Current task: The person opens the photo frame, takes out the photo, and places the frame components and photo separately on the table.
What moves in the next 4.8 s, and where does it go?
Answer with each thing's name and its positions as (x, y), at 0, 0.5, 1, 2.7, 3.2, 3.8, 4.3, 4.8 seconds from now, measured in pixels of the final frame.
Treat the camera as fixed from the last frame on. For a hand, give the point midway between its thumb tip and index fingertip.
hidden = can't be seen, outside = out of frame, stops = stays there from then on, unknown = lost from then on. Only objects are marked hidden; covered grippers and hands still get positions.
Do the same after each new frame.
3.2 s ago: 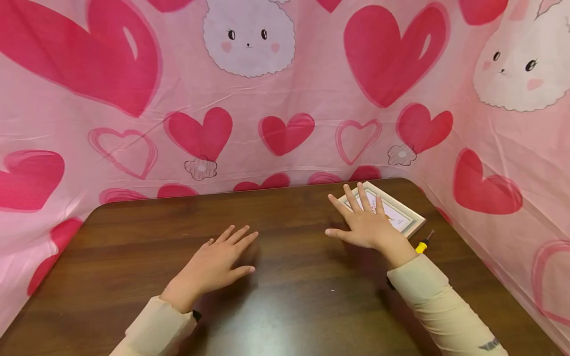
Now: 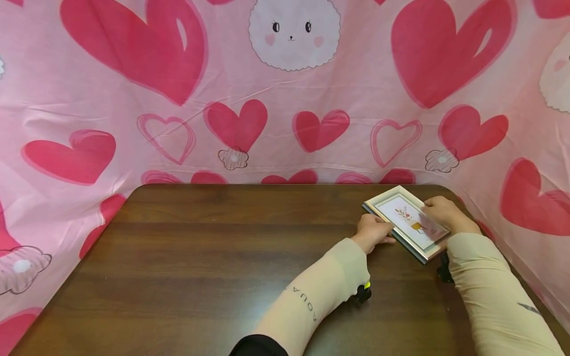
cream photo frame: (409, 222) (408, 223) (403, 223) (376, 228) (360, 228) (341, 230) (324, 232) (310, 236)
left hand: (396, 228) (400, 232) (391, 231) (353, 229) (334, 228) (313, 227) (296, 230) (282, 231)

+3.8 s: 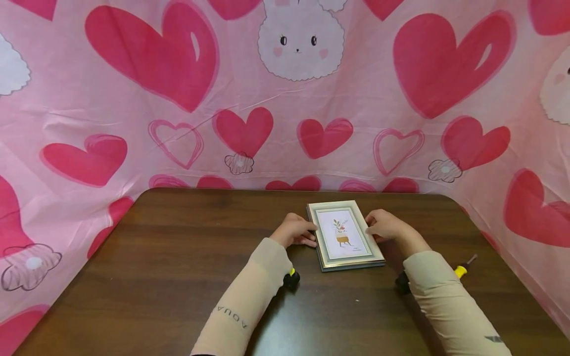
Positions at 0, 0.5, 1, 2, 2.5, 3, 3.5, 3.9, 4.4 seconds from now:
cream photo frame: (344, 235) (326, 238) (313, 241) (303, 245) (304, 245) (303, 245) (304, 244) stops
left hand: (315, 232) (299, 234) (285, 235) (271, 236) (276, 254) (275, 261) stops
right hand: (368, 232) (351, 238) (339, 244) (341, 219) (332, 225) (330, 227) (328, 224) (328, 223) (332, 219)

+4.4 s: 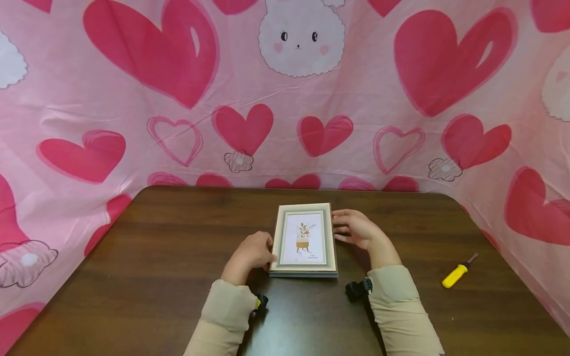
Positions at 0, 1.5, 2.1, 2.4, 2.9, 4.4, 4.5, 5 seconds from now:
cream photo frame: (304, 238) (302, 234) (304, 232) stops
left hand: (274, 259) (273, 257) (276, 256) (276, 256) (280, 260) (287, 265) (287, 265) (296, 225)
right hand: (333, 217) (331, 212) (331, 205) (330, 205) (330, 201) (323, 195) stops

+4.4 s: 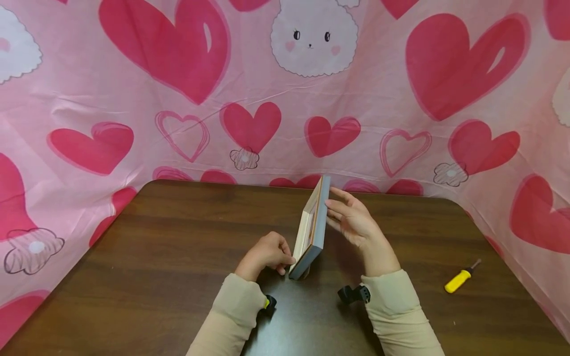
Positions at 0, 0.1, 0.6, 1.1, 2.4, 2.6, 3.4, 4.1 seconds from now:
cream photo frame: (311, 226) (310, 226) (310, 227) (310, 226) (300, 223) (299, 224) (295, 224) (293, 224)
left hand: (292, 264) (292, 263) (303, 225) (314, 232) (297, 228) (294, 227) (288, 227) (283, 227)
right hand: (330, 195) (329, 196) (327, 195) (323, 195) (315, 215) (313, 220) (307, 228) (304, 222)

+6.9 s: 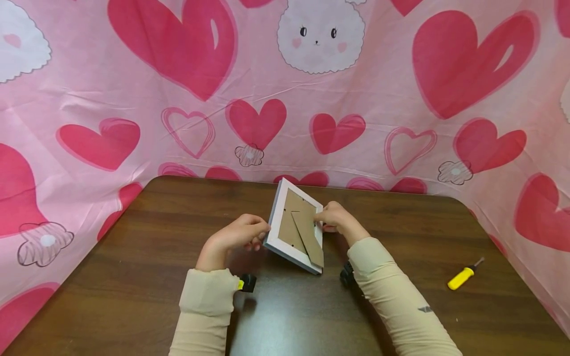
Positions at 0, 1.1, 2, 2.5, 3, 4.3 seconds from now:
cream photo frame: (296, 226) (306, 230) (309, 232) stops
left hand: (265, 235) (272, 247) (280, 252) (278, 250) (279, 251) (281, 241)
right hand: (317, 222) (329, 220) (333, 221) (332, 222) (333, 221) (364, 218)

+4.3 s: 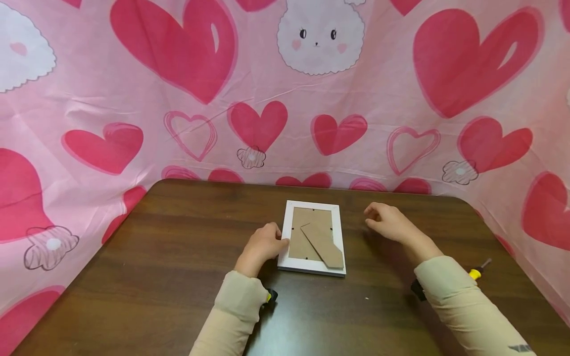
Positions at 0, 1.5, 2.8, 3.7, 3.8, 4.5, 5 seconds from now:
yellow-handled screwdriver: (476, 273) (467, 282) (419, 246) (367, 216) (364, 215) (343, 206) (334, 201)
right hand: (367, 219) (466, 286) (415, 252) (361, 208) (359, 205) (348, 189) (343, 185)

